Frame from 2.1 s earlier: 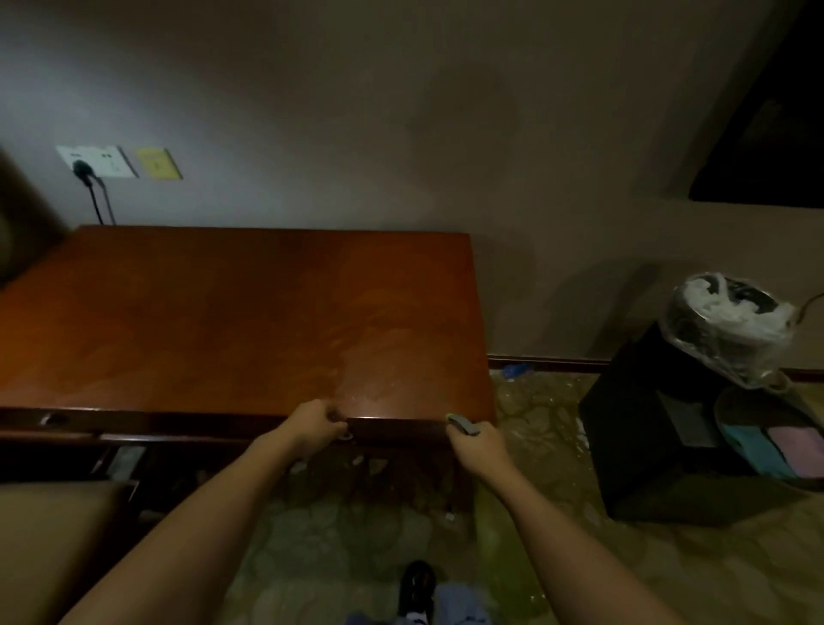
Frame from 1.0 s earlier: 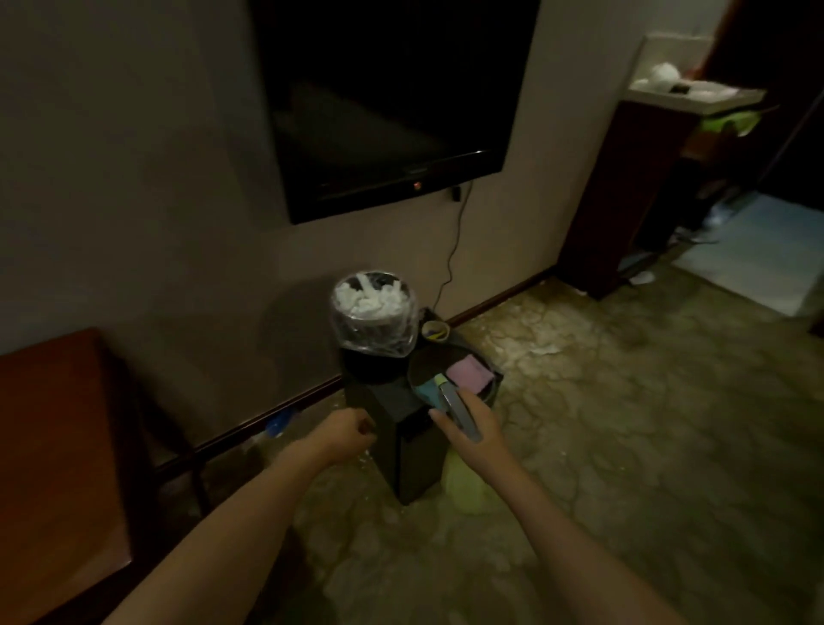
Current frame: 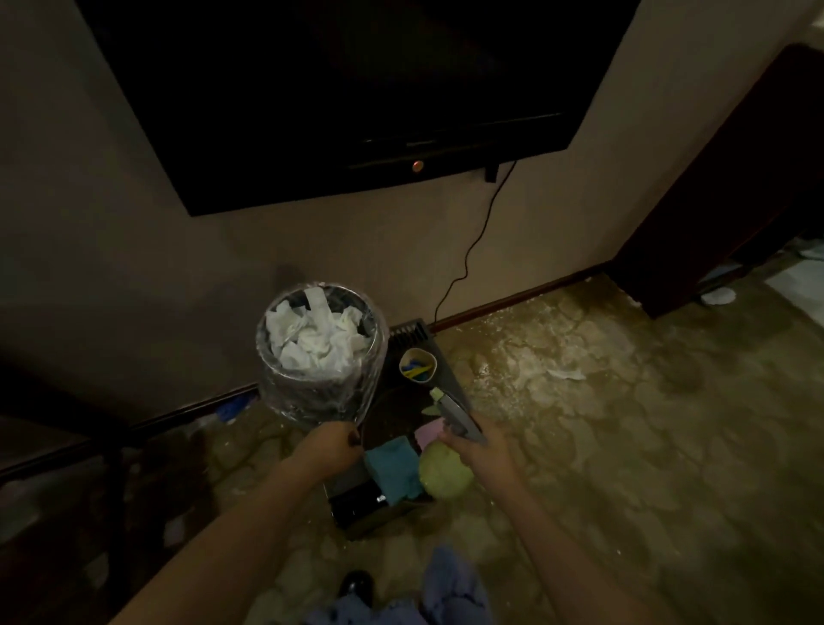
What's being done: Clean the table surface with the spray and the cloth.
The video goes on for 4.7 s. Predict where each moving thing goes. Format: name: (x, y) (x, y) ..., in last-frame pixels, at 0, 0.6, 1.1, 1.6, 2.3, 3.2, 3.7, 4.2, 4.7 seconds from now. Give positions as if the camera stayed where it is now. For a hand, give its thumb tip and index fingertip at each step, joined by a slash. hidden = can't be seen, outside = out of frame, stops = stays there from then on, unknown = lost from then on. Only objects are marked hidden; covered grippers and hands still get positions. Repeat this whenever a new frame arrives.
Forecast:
green spray bottle: (445, 464) (418, 408) (400, 406) (401, 403) (401, 402) (401, 402) (401, 402) hidden hidden
blue cloth: (394, 469) (394, 469) (394, 469) (394, 469) (394, 469) (379, 474) (305, 503) outside hidden
left hand: (359, 443)/(356, 446) (356, 459)/(354, 468) (357, 491)/(352, 494) (376, 481)/(373, 486) (381, 484)/(367, 490) (361, 523)/(348, 525) (246, 569)/(249, 580) outside unknown
right hand: (442, 437)/(451, 436) (419, 394)/(410, 386) (409, 396)/(394, 387) (418, 385)/(414, 368) (401, 474)/(389, 448) (374, 464)/(383, 455) (278, 498)/(278, 492) outside unknown

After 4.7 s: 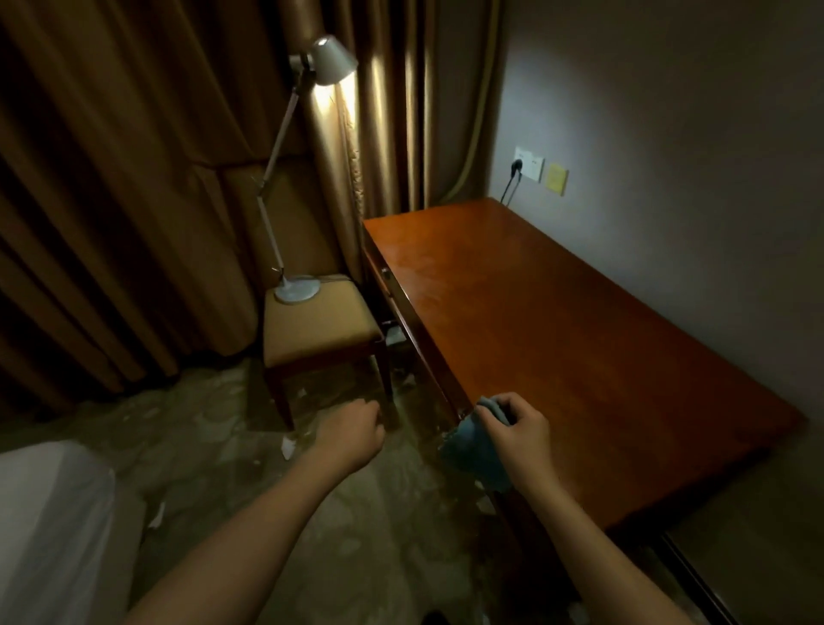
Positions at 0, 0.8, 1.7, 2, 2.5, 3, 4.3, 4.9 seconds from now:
blue cloth: (475, 448) (409, 235) (444, 212) (459, 223) (480, 218) (477, 207) (486, 202) (461, 206)
left hand: (381, 413)/(378, 412) (361, 232)/(359, 235) (420, 219)/(421, 220) (424, 224)/(425, 217) (440, 221)/(441, 222) (446, 217)/(446, 215) (442, 215)/(441, 213) (441, 207)/(439, 206)
right hand: (476, 408)/(477, 405) (415, 222)/(413, 220) (449, 199)/(453, 203) (449, 220)/(453, 219) (469, 215)/(488, 213) (464, 203)/(478, 204) (474, 199)/(489, 195) (449, 204)/(461, 198)

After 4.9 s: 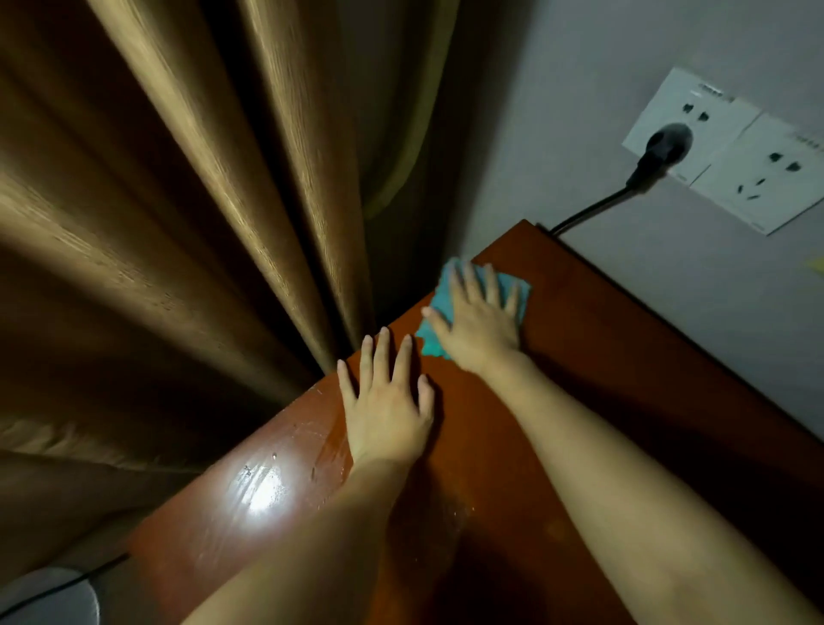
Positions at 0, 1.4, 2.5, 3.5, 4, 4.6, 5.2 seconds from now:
blue cloth: (472, 307) (387, 464) (234, 563) (330, 561) (444, 588) (499, 558) (537, 494)
left hand: (426, 370)/(404, 327) (300, 499)/(274, 444) outside/(81, 613) outside/(155, 599) outside/(163, 595) outside/(243, 563) (318, 608)/(261, 543)
right hand: (428, 303)/(454, 259) (339, 501)/(336, 423) outside/(179, 518) (266, 579)/(303, 488) (386, 592)/(418, 506) (439, 556)/(471, 483) (482, 487)/(513, 429)

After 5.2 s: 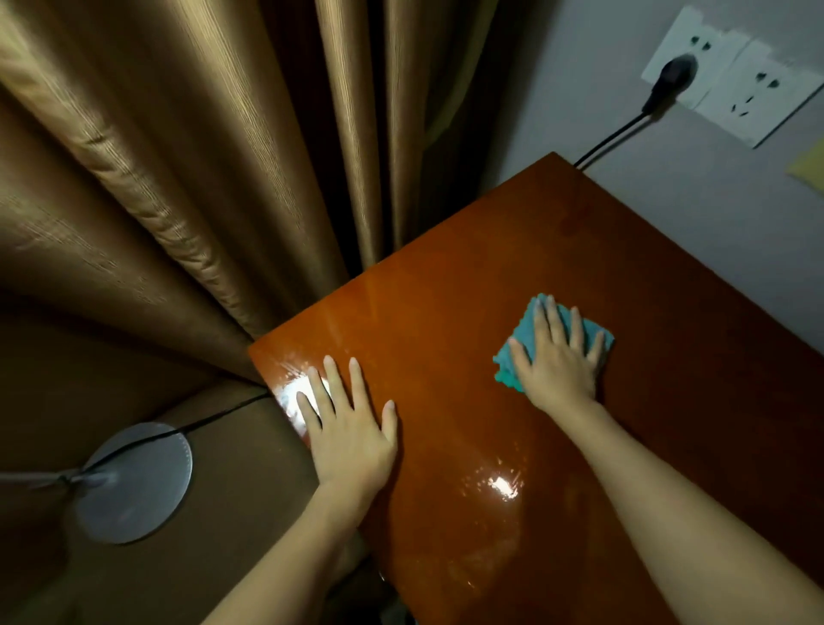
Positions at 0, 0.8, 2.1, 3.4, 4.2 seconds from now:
blue cloth: (552, 344) (538, 310) (581, 257) (613, 298) (669, 358)
left hand: (389, 394)/(346, 356) (450, 321)/(406, 286) (521, 267)/(478, 237) stops
right hand: (510, 336)/(536, 301) (498, 310)/(511, 265) (548, 247)/(562, 212) (577, 288)/(591, 250) (635, 350)/(640, 309)

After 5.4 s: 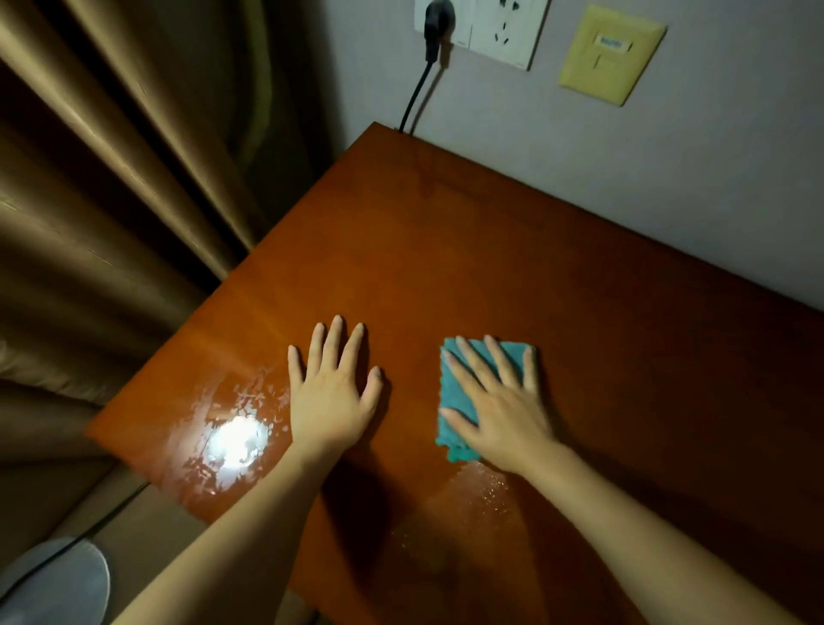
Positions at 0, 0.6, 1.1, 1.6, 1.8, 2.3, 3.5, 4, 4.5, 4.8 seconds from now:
blue cloth: (487, 393) (455, 453) (428, 448) (462, 463) (343, 514) (552, 538) (672, 492) (617, 431) (584, 326) (678, 307)
left hand: (380, 360)/(359, 317) (354, 452)/(338, 396) (299, 470)/(284, 416) (258, 516)/(240, 464) (258, 536)/(241, 483) (368, 529)/(355, 472) (470, 448)/(455, 398) (478, 379)/(463, 337) (514, 332)/(492, 288) (535, 303)/(507, 261)
right hand: (441, 403)/(446, 346) (406, 460)/(421, 404) (377, 440)/(408, 383) (410, 456)/(444, 400) (277, 535)/(300, 455) (499, 524)/(534, 461) (622, 476)/(645, 421) (574, 433)/(568, 380) (543, 325)/(546, 279) (637, 297)/(641, 263)

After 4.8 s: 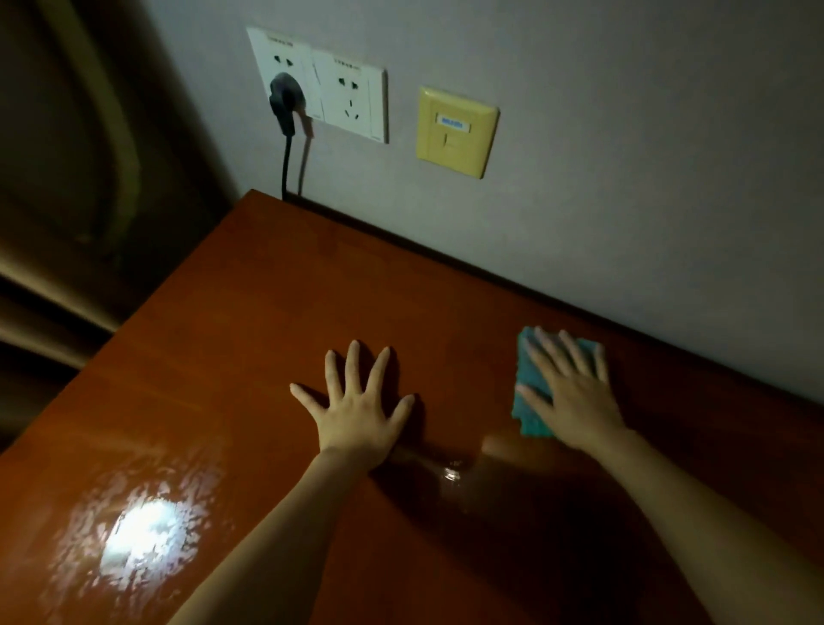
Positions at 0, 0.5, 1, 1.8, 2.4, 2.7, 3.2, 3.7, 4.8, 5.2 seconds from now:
blue cloth: (559, 380) (523, 402) (534, 360) (571, 449) (536, 512) (650, 539) outside outside outside outside
left hand: (413, 388)/(385, 340) (416, 383)/(387, 335) (456, 362)/(422, 318) (477, 395)/(452, 346) (477, 472)/(462, 409) (467, 525)/(457, 456) (454, 605)/(437, 519) outside outside outside
right hand: (515, 373)/(525, 330) (480, 402)/(486, 359) (493, 354)/(506, 307) (529, 453)/(536, 402) (482, 508)/(503, 444) (601, 517)/(632, 463) outside/(546, 597) outside/(479, 609) outside outside

